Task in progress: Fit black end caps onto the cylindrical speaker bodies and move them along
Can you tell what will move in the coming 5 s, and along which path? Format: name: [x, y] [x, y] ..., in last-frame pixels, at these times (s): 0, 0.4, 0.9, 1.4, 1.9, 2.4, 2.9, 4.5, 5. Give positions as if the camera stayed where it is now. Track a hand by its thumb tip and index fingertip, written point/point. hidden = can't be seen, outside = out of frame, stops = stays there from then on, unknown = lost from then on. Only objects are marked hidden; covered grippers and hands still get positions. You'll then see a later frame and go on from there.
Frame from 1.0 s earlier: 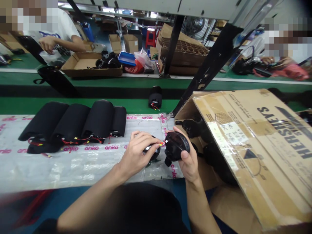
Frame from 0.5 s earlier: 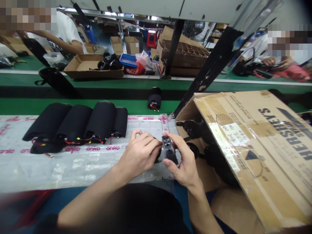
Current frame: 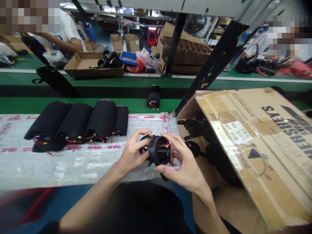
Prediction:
black round end cap with strap: [159, 150] [150, 147] [148, 149] [149, 148] [148, 149] [150, 149] [149, 150] [157, 72] [150, 73]
black cylindrical speaker body: [147, 148] [146, 155] hidden hidden hidden hidden hidden [156, 82] [149, 85]
black cylindrical speaker body: [154, 96] [154, 96] [154, 96] [154, 96] [154, 96] [154, 96] [154, 96] hidden [135, 148]
left hand: [155, 147]/[157, 146] [140, 139]/[150, 134] [139, 149]/[142, 138] [139, 142]/[144, 141] [137, 146]/[144, 141] [139, 145]/[148, 138] [143, 144]/[154, 138] unknown
right hand: [156, 163]/[161, 135] [145, 157]/[161, 139] [158, 147]/[159, 137] [161, 146]/[161, 143] [160, 148]/[158, 142] [161, 148]/[160, 145] [162, 148]/[160, 142] [153, 82]/[159, 79] [153, 94]/[157, 88]

